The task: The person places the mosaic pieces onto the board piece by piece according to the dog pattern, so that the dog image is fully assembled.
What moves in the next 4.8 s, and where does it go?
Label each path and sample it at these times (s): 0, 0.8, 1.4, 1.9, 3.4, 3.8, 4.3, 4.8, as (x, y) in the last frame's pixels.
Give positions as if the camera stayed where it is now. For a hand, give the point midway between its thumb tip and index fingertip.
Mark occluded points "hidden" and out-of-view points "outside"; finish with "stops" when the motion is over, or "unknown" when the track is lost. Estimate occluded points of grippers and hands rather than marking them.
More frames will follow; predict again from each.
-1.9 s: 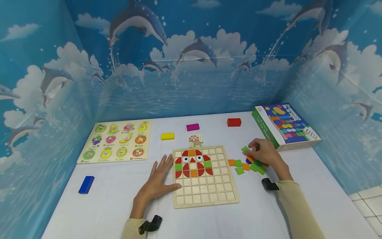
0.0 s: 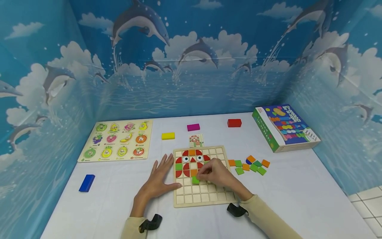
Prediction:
orange square tile: (232, 163) (232, 163) (232, 163) (232, 162) (207, 177) (204, 180) stops
right hand: (202, 178) (202, 179) (235, 161) (238, 162) (213, 174) (210, 178) (208, 179) (231, 160)

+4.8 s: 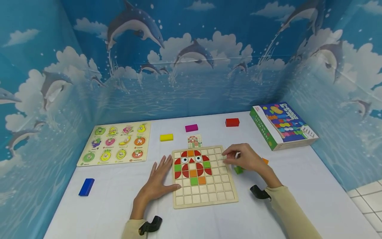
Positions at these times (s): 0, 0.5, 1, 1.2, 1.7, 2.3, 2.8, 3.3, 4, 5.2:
orange square tile: (250, 158) (250, 158) (250, 157) (249, 157) (227, 164) (210, 179) stops
right hand: (229, 159) (256, 157) (258, 159) (256, 158) (234, 161) (216, 177) (215, 179) (216, 180) (215, 179) (258, 163)

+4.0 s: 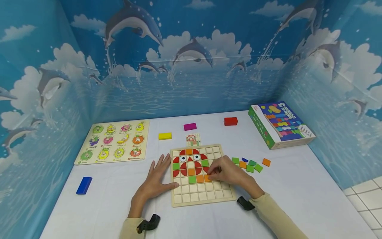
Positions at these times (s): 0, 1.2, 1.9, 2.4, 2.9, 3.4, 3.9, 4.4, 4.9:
teal quarter-circle tile: (252, 163) (251, 162) (248, 161) (226, 173) (215, 178) stops
right hand: (213, 178) (256, 162) (254, 161) (231, 174) (220, 177) (219, 177) (220, 178) (224, 168) (250, 158)

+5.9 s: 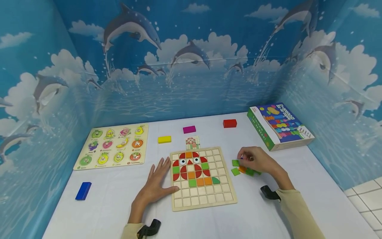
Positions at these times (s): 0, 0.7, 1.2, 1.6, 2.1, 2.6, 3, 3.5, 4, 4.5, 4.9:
small blue half-circle tile: (242, 158) (223, 177) stops
right hand: (244, 162) (228, 178) (228, 179) (227, 178) (230, 177) (230, 180) (228, 180) (228, 181) (238, 166) (249, 165) (241, 163)

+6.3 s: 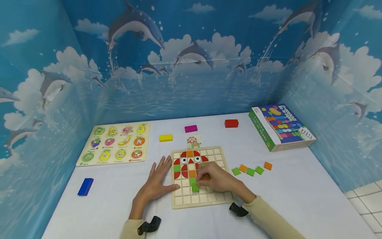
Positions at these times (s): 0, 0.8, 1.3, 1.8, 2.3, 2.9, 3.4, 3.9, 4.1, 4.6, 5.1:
orange square tile: (243, 169) (243, 169) (243, 168) (243, 168) (242, 168) (241, 166) (222, 170) (203, 185) (204, 186) stops
right hand: (203, 186) (200, 189) (220, 166) (248, 168) (249, 169) (248, 167) (229, 169) (210, 183) (209, 184) stops

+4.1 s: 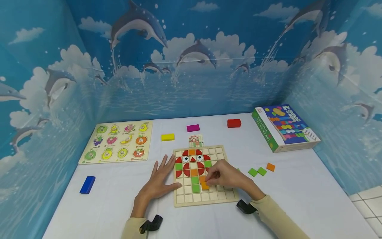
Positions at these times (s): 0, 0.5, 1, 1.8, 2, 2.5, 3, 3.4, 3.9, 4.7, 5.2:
orange square tile: (271, 167) (271, 167) (271, 167) (271, 167) (272, 167) (271, 166) (262, 162) (227, 175) (214, 185) stops
right hand: (211, 184) (211, 187) (211, 187) (268, 166) (273, 166) (277, 168) (268, 160) (234, 174) (220, 184) (217, 187) (215, 162)

